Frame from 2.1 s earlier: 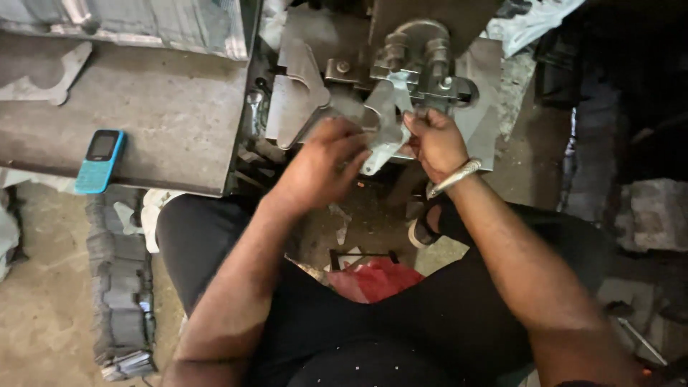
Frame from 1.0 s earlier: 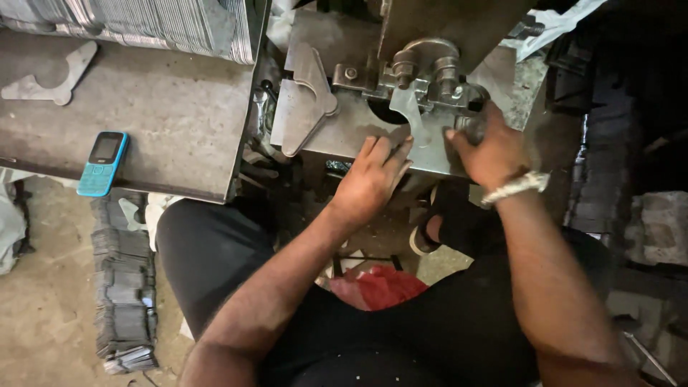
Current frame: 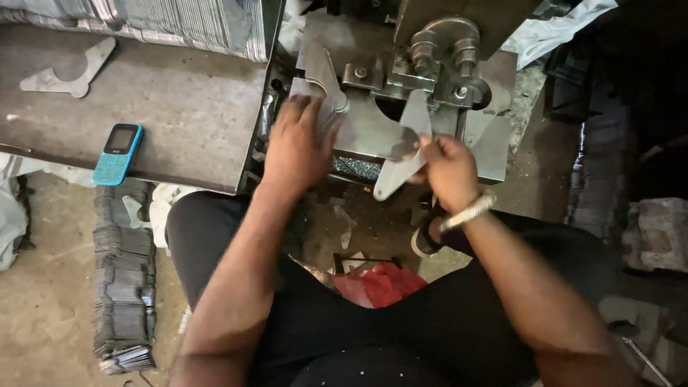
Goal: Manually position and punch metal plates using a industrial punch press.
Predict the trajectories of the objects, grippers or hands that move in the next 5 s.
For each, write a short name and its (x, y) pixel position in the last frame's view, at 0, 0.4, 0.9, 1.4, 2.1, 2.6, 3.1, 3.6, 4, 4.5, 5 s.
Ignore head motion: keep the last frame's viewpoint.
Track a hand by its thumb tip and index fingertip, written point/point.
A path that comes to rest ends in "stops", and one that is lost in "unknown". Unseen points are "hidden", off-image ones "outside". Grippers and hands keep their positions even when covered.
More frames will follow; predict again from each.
notched metal plate: (414, 145) (413, 128) (411, 127) (507, 123) (500, 94) (500, 94) (500, 94) (500, 94) hidden hidden hidden
notched metal plate: (330, 88) (330, 88) (362, 104) (422, 116) (426, 117) (398, 160) (412, 130) (407, 135) (501, 114) (495, 94) (495, 94)
notched metal plate: hidden hidden (333, 90) (333, 90) (333, 90) (333, 90) (333, 90) (395, 115) (419, 113) (419, 112) (417, 118)
left hand: (339, 125)/(326, 96) (318, 129)/(318, 102) (352, 137)/(354, 114) (417, 162)/(420, 138) (416, 166)/(419, 143) (388, 162)/(383, 131) (326, 128)/(321, 104) (378, 155)/(382, 132) (404, 167)/(413, 146) (411, 164)/(413, 136) (410, 165)/(415, 140)
right hand: (420, 140)/(412, 144) (423, 117)/(416, 126) (422, 117)/(415, 125) (522, 117)/(519, 118) (490, 115)/(496, 102) (418, 173)/(411, 158) (421, 117)/(412, 126) (425, 121)/(418, 125) (517, 114)/(513, 113) (503, 90)/(517, 77) (451, 135)/(478, 100)

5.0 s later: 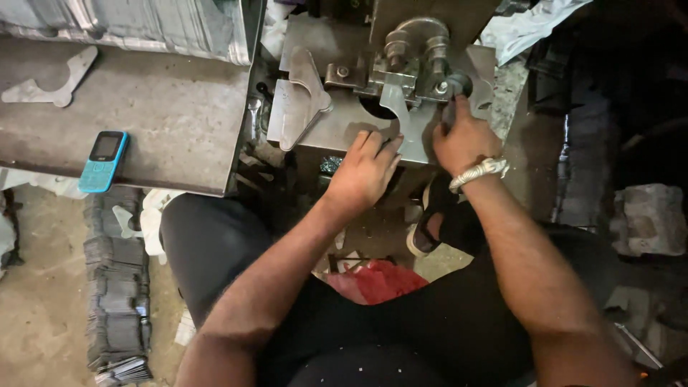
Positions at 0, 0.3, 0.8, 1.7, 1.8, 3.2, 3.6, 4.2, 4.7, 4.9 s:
notched metal plate: (401, 114) (396, 126) (402, 141) (397, 123) (397, 123) (484, 88) stops
notched metal plate: (314, 97) (314, 97) (314, 97) (310, 84) (314, 85) (407, 113) (391, 137) (396, 124) (399, 124) (418, 150)
notched metal plate: hidden hidden hidden hidden hidden (317, 91) (317, 91) (317, 91) (367, 106) (399, 114)
left hand: (398, 161)/(401, 136) (397, 166)/(400, 142) (323, 121)/(308, 93) (319, 119)/(313, 97) (324, 122)/(318, 101) (393, 165)/(401, 143) (386, 165)/(382, 131) (313, 129)/(306, 105) (351, 142)/(355, 117) (386, 157)/(393, 134)
right hand: (437, 129)/(463, 94) (423, 156)/(442, 102) (412, 129)/(403, 137) (405, 110)/(398, 119) (405, 110)/(398, 117) (441, 132)/(436, 110) (402, 162)/(394, 139) (404, 106)/(396, 116) (410, 110)/(404, 116) (435, 129)/(432, 129)

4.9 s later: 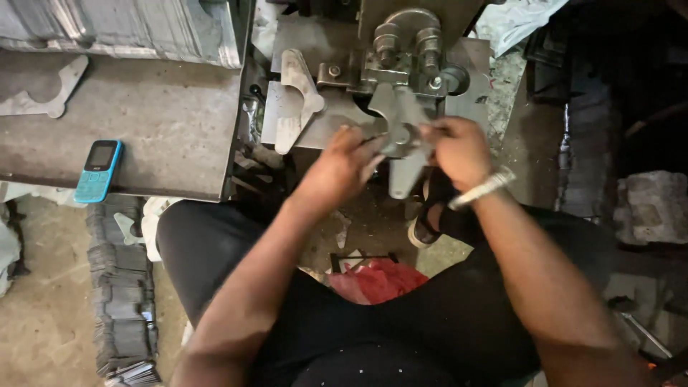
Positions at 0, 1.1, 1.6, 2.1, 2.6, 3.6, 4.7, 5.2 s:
notched metal plate: (412, 151) (473, 88) (473, 88) (473, 88) (473, 88) hidden hidden hidden
notched metal plate: (389, 116) (388, 104) (389, 142) (388, 128) (400, 160) (470, 70) stops
notched metal plate: (305, 99) (305, 99) (305, 99) (305, 99) (393, 120) (396, 100) (387, 115) (393, 152)
notched metal plate: hidden hidden hidden hidden (305, 90) (305, 90) (305, 90) (388, 103)
left hand: (379, 160)/(384, 136) (391, 160)/(395, 136) (320, 128)/(309, 103) (297, 135)/(295, 105) (375, 159)/(381, 134) (390, 154)/(393, 126) (299, 129)/(300, 100) (370, 153)/(380, 127)
right hand: (429, 129)/(426, 129) (406, 154)/(399, 119) (399, 133)/(391, 139) (398, 113)/(391, 121) (416, 130)/(413, 132) (445, 110)/(444, 94) (399, 105)/(391, 114) (411, 122)/(406, 125)

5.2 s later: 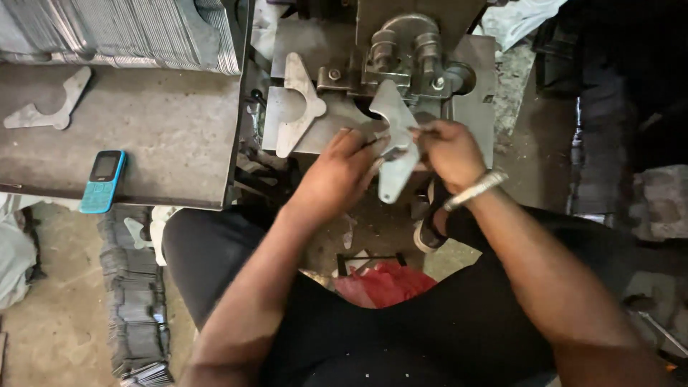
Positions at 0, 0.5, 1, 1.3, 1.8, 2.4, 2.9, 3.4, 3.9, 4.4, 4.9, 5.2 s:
notched metal plate: (400, 167) (490, 88) (479, 80) (479, 80) (479, 80) (479, 80) hidden hidden hidden hidden hidden hidden
notched metal plate: (394, 116) (406, 111) (404, 111) (397, 117) (395, 130) (398, 133) (489, 113) (483, 82) stops
notched metal plate: (307, 103) (307, 103) (307, 103) (307, 103) (307, 103) (322, 93) (404, 110) (404, 112) (398, 116) (399, 128) (394, 124) (397, 155)
notched metal plate: hidden hidden hidden hidden hidden hidden (314, 101) (314, 101) (314, 101) (314, 101) (309, 81) (393, 111)
left hand: (377, 165)/(386, 139) (400, 162)/(401, 132) (400, 161)/(402, 132) (397, 170)/(398, 149) (317, 140)/(301, 113) (334, 140)/(328, 113) (401, 159)/(403, 135) (398, 161)/(401, 133) (395, 166)/(392, 149) (319, 135)/(303, 109) (314, 121)/(311, 103) (375, 153)/(382, 130)
right hand: (419, 131)/(414, 133) (497, 74)/(501, 73) (462, 105)/(462, 88) (410, 161)/(399, 129) (406, 117)/(398, 127) (405, 118)/(400, 126) (507, 98)/(504, 100) (499, 75)/(503, 67) (410, 162)/(398, 128) (408, 114)/(400, 123) (405, 107)/(397, 116) (423, 120)/(420, 125)

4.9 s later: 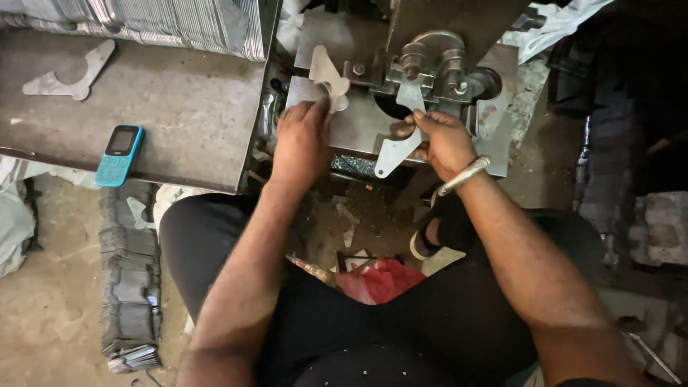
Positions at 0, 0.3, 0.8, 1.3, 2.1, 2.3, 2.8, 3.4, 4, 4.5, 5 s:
notched metal plate: (410, 129) (410, 160) (507, 94) (495, 86) (495, 86) (495, 86) (495, 86) hidden hidden hidden hidden
notched metal plate: (328, 78) (415, 118) (419, 119) (417, 116) (411, 133) (408, 126) (409, 122) (521, 109) (511, 94) stops
notched metal plate: hidden (329, 97) (329, 97) (329, 97) (329, 97) (329, 97) (333, 85) (421, 113) (422, 116) (407, 147) (413, 127)
left hand: (326, 119)/(324, 101) (388, 157)/(397, 135) (412, 164)/(415, 137) (415, 162)/(418, 135) (325, 128)/(307, 101) (326, 129)/(318, 110) (341, 128)/(339, 106) (414, 160)/(418, 134) (416, 162)/(420, 135) (370, 151)/(365, 122) (343, 164)/(339, 128)
right hand: (418, 112)/(409, 121) (435, 127)/(432, 131) (526, 85)/(525, 82) (483, 112)/(485, 97) (421, 117)/(415, 125) (420, 110)/(414, 117) (423, 116)/(417, 120) (537, 89)/(535, 88) (481, 120)/(484, 104) (420, 162)/(419, 156) (423, 108)/(414, 118)

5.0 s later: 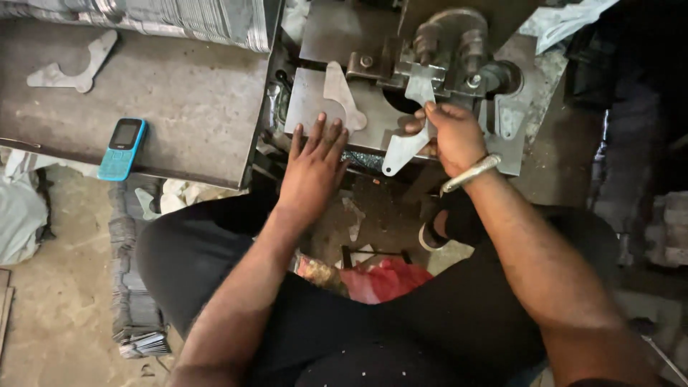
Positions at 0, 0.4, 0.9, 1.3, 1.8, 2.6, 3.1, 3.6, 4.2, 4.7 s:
notched metal plate: (419, 124) (422, 124) (563, 124) (534, 79) (532, 71) (532, 71) (532, 71) (532, 71) hidden hidden
notched metal plate: (344, 104) (347, 107) (434, 106) (432, 104) (430, 107) (405, 161) (421, 124) (424, 120) (508, 68) (509, 44)
left hand: (346, 162)/(342, 124) (345, 149)/(337, 111) (425, 150)/(427, 125) (423, 155)/(427, 125) (423, 155)/(424, 128) (385, 160)/(379, 121) (352, 134)/(351, 122) (377, 139)/(376, 133) (461, 185)/(460, 170) (525, 102)/(531, 47)
right hand: (430, 103)/(420, 113) (431, 104)/(423, 112) (560, 98)/(560, 100) (529, 61)/(539, 54) (471, 117)/(520, 75) (417, 169)/(412, 158) (430, 108)/(420, 116) (441, 113)/(435, 118) (523, 62)/(543, 49) (549, 79)/(548, 76)

